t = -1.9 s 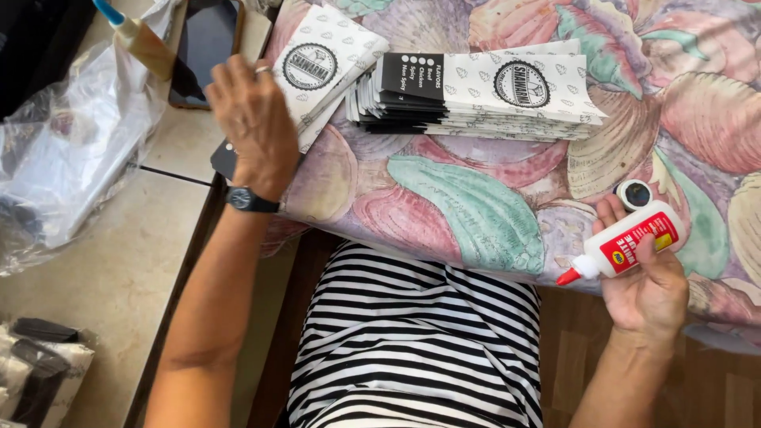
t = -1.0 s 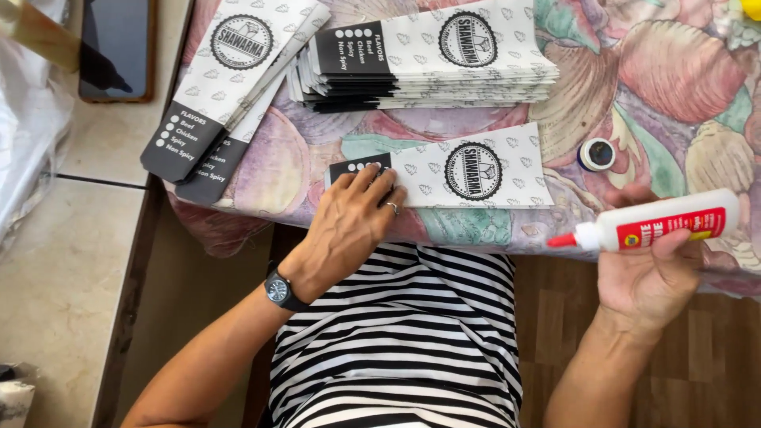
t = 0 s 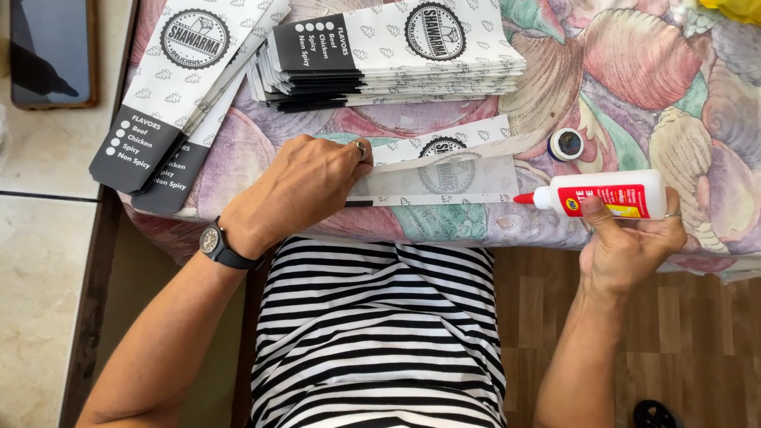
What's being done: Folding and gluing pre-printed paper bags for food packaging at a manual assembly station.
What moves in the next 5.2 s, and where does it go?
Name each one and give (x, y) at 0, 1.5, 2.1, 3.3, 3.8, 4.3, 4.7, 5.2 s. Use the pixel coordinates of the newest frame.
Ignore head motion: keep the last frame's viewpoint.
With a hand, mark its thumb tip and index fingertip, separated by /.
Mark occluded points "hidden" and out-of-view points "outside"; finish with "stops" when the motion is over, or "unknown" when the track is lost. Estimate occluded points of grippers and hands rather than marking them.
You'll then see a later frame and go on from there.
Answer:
white glue bottle with red nozzle: (601, 197) (460, 228) (586, 186) (592, 200) stops
printed shawarma paper bag: (422, 166) (410, 168) (414, 176) (412, 169) (411, 172) (417, 174) (413, 178) (411, 178)
left hand: (366, 161)/(340, 179) (323, 207)/(338, 196) (321, 204)/(337, 194) (331, 200)/(349, 200) (391, 180)/(404, 159) (316, 183)/(297, 149) (319, 187)/(298, 145) (282, 188)/(284, 141)
right hand: (586, 195)/(635, 188) (462, 226)/(456, 186) (540, 195)/(541, 187) (439, 179)/(439, 173) (424, 203)/(427, 139) (433, 209)/(457, 124) (361, 278)/(386, 158) (482, 233)/(511, 177)

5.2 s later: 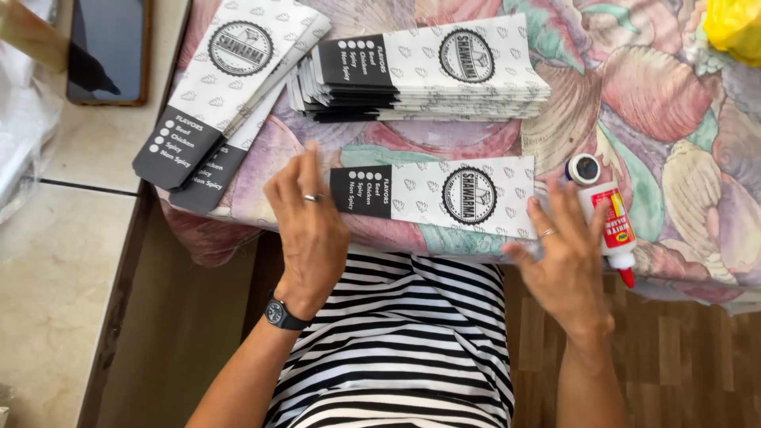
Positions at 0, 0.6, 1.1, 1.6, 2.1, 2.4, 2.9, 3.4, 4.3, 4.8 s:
white glue bottle with red nozzle: (611, 225) (611, 225) (601, 216) (666, 233) (587, 219) (624, 226) (474, 212) (531, 194) (614, 227) (614, 227)
printed shawarma paper bag: (436, 193) (277, 89) (234, 95) stops
printed shawarma paper bag: (433, 57) (460, 87) (450, 189) (452, 184) (453, 182) (453, 183) (452, 180) (448, 186) stops
left hand: (315, 195)/(326, 151) (221, 115)/(191, 102) (381, 197)/(393, 172) (406, 193)/(398, 195) (392, 170)/(367, 181) (393, 169)/(368, 178) (398, 168)/(381, 170) (400, 179)/(387, 194) (371, 211)/(374, 219) (376, 216)/(384, 218)
right hand: (505, 249)/(533, 197) (483, 115)/(475, 112) (584, 203)/(601, 184) (656, 240)/(712, 228) (576, 217)/(617, 225) (614, 221)/(656, 227) (465, 217)/(499, 206) (525, 201)/(568, 169) (521, 217)/(513, 220) (520, 215)/(515, 219)

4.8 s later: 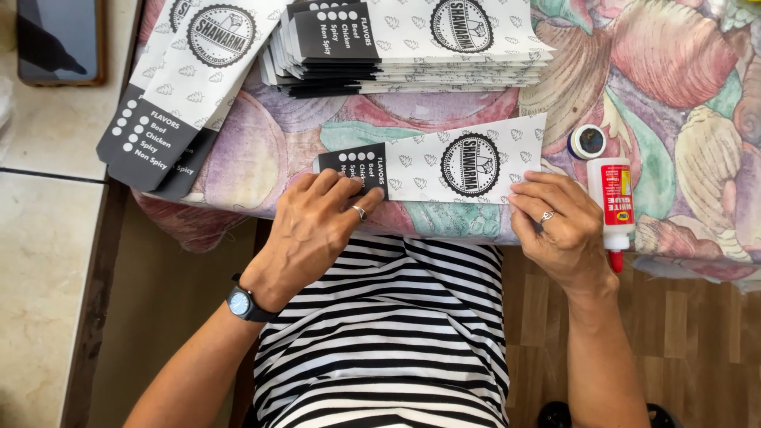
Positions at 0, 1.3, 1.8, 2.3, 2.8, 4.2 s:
white glue bottle with red nozzle: (612, 203) (612, 203) (612, 203) (612, 203) (612, 203) (541, 192)
printed shawarma paper bag: (438, 166) (443, 171) (439, 168) (431, 173) (295, 106) (187, 70)
printed shawarma paper bag: (423, 27) (423, 27) (423, 27) (423, 27) (456, 44) (452, 169)
left hand: (358, 201)/(367, 203) (372, 191)/(330, 135) (378, 198)/(327, 137) (416, 210)/(389, 144) (234, 121)/(224, 107) (385, 164)/(371, 173)
right hand: (515, 196)/(511, 201) (457, 204)/(498, 115) (479, 195)/(544, 113) (522, 195)/(552, 137) (464, 95)/(451, 85) (542, 190)/(582, 177)

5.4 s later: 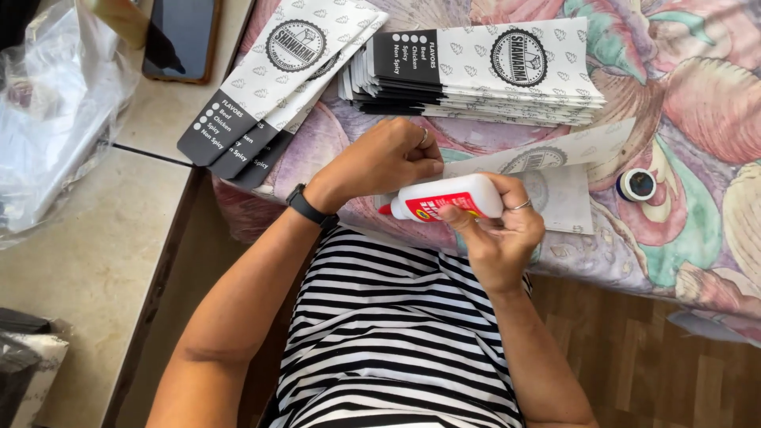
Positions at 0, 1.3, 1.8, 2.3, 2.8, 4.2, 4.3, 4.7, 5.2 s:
white glue bottle with red nozzle: (447, 201) (667, 226) (667, 226) (667, 226) (667, 226) (667, 226) (667, 226) (676, 225) (688, 253)
printed shawarma paper bag: (499, 184) (491, 189) (492, 184) (488, 190) (490, 186) (277, 74) stops
printed shawarma paper bag: (485, 57) (485, 57) (485, 57) (485, 57) (485, 57) (485, 172) (486, 180) (488, 180) (490, 175)
left hand: (438, 170)/(440, 169) (411, 207)/(419, 214) (415, 220)/(427, 214) (473, 211)/(484, 185) (429, 201)/(402, 151) (267, 73)/(252, 38) (328, 99)/(343, 91) (443, 200)/(450, 187) (445, 196)/(416, 205)
right hand: (452, 209)/(486, 185) (556, 225)/(552, 230) (514, 201)/(515, 183) (500, 224)/(509, 160) (504, 224)/(572, 139) (504, 201)/(502, 189) (537, 214)/(536, 204) (650, 230)/(691, 224) (669, 253)/(744, 245)

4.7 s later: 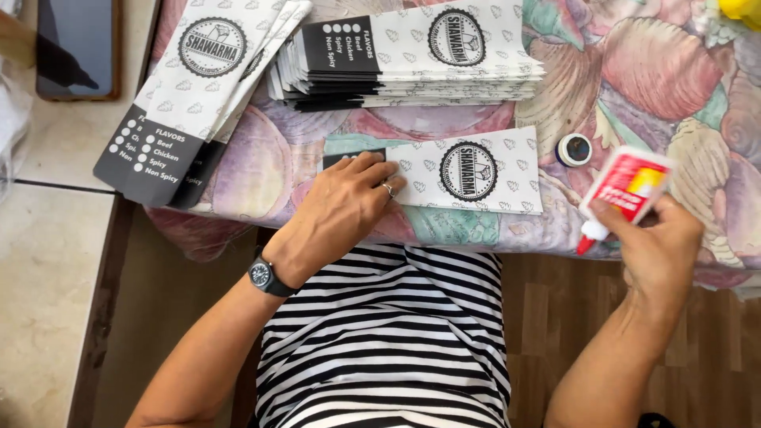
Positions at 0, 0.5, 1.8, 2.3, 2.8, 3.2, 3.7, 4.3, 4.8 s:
white glue bottle with red nozzle: (623, 194) (634, 222) (609, 215) (416, 200) (603, 178) (606, 192) stops
left hand: (395, 198)/(401, 183) (397, 193)/(368, 206) (394, 165)/(370, 172) (392, 154)/(385, 155) (401, 206)/(387, 189) (359, 208)/(368, 200) (353, 205)/(362, 211) (361, 216)/(378, 213) (359, 210)/(372, 206)
right hand: (601, 200)/(638, 191) (618, 223)/(685, 207) (593, 212)/(636, 201) (407, 213)/(443, 188) (610, 172)/(644, 175) (515, 215)/(511, 205) (505, 212)/(499, 215) (500, 207)/(501, 211) (451, 211)/(465, 136)

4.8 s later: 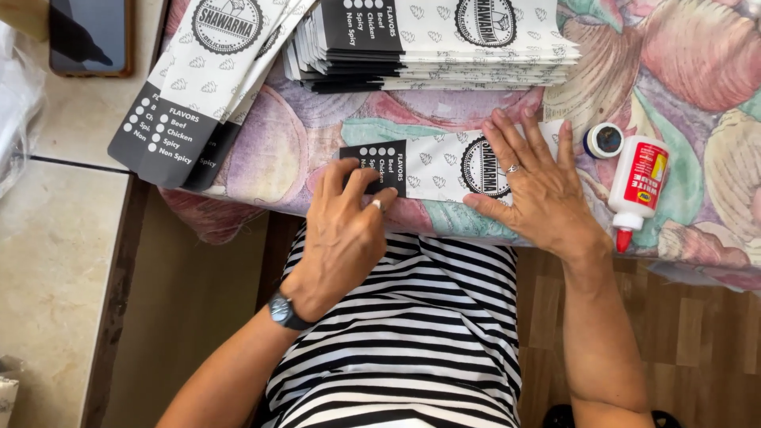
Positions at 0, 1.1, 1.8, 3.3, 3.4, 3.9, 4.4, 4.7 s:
white glue bottle with red nozzle: (639, 184) (639, 184) (639, 184) (628, 191) (652, 195) (515, 189) (496, 164) (632, 183)
printed shawarma paper bag: (458, 166) (453, 168) (249, 68) (208, 74) stops
printed shawarma paper bag: (449, 20) (449, 20) (479, 57) (457, 160) (457, 160) (457, 158) (459, 158) (447, 165)
left hand: (372, 196)/(386, 192) (403, 193)/(342, 135) (202, 89)/(165, 60) (402, 149)/(378, 161) (402, 147)/(377, 162) (401, 142)/(388, 153) (404, 145)/(399, 149) (409, 197)/(399, 190)
right hand: (468, 200)/(486, 120) (497, 252)/(561, 169) (497, 76)/(487, 76) (611, 192)/(641, 184) (634, 195)/(678, 189) (499, 193)/(538, 177) (483, 177)/(530, 148) (633, 171)/(674, 169)

